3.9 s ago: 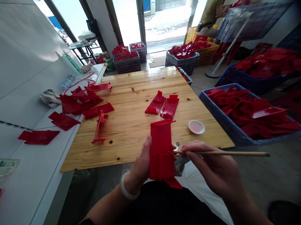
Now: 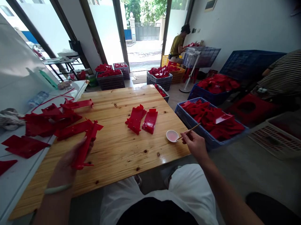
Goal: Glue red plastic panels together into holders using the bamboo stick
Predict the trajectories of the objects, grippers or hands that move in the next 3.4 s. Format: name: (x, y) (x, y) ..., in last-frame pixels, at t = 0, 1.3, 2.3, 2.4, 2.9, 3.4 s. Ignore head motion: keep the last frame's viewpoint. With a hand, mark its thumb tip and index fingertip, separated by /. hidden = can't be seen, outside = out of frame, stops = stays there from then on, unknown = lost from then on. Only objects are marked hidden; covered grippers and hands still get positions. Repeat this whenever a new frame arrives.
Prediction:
bamboo stick: (188, 131) (198, 137) (192, 171) (192, 174) (192, 175) (189, 166)
red plastic panel: (87, 145) (121, 147) (140, 171) stops
left hand: (89, 143)/(95, 134) (132, 137)/(128, 130) (136, 151)/(155, 159) (137, 150)/(155, 157) (140, 149)/(156, 157) (138, 150)/(153, 161)
right hand: (180, 131)/(181, 135) (183, 135)/(184, 136) (164, 168)/(158, 164) (162, 168)/(156, 165) (160, 170)/(155, 166) (160, 164)/(156, 161)

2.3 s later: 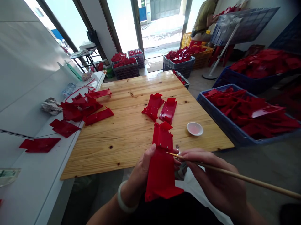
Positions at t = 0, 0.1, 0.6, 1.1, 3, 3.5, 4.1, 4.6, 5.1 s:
bamboo stick: (230, 173) (229, 177) (229, 178) (224, 167) hidden (241, 154) (225, 158) stops
red plastic panel: (161, 162) (162, 163) (163, 163) (163, 162) (161, 106) stops
red plastic panel: (99, 116) (99, 116) (99, 116) (99, 116) (112, 135) (160, 153) hidden hidden (174, 155)
left hand: (156, 141)/(175, 151) (156, 140)/(176, 149) (160, 140)/(177, 150) (158, 140)/(174, 153) (125, 132)/(121, 129) (152, 132)/(171, 140) (158, 134)/(181, 151) (158, 134)/(180, 150) (157, 134)/(179, 149)
right hand: (188, 162)/(182, 158) (185, 163)/(180, 159) (183, 164)/(178, 160) (183, 158)/(179, 155) unknown

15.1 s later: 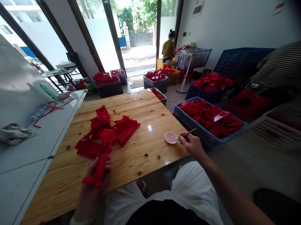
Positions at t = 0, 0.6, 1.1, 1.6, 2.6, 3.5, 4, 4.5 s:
bamboo stick: (185, 134) (187, 136) (189, 135) (198, 139) (184, 151) (183, 147) (188, 142) (195, 144)
red plastic panel: hidden (137, 159) (132, 158) (139, 155) (139, 158) (143, 158) (150, 128) (151, 122)
right hand: (177, 134)/(178, 136) (177, 138)/(179, 139) (180, 138)/(182, 137) (182, 140)/(180, 138) (163, 156)/(159, 155) (163, 152)/(161, 152) (172, 149)/(170, 148) (182, 146)/(181, 145)

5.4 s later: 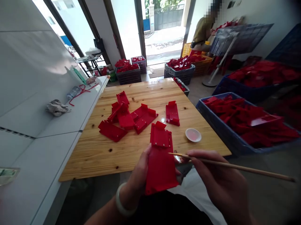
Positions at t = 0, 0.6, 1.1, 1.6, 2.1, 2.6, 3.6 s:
bamboo stick: (230, 166) (219, 172) (220, 171) (217, 170) (212, 131) (209, 129) (230, 149)
red plastic panel: (160, 158) (164, 162) (165, 162) (167, 161) (162, 157) (163, 157) (168, 158)
left hand: (151, 142)/(178, 159) (157, 144)/(177, 161) (160, 144)/(174, 163) (161, 144)/(179, 162) (154, 144)/(171, 153) (155, 143)/(172, 155) (157, 142)/(180, 159)
right hand: (192, 159)/(188, 155) (183, 162)/(179, 156) (183, 163)/(179, 156) (183, 163)/(180, 158) (202, 132)/(201, 133) (199, 129)/(202, 135) (201, 148)/(198, 148)

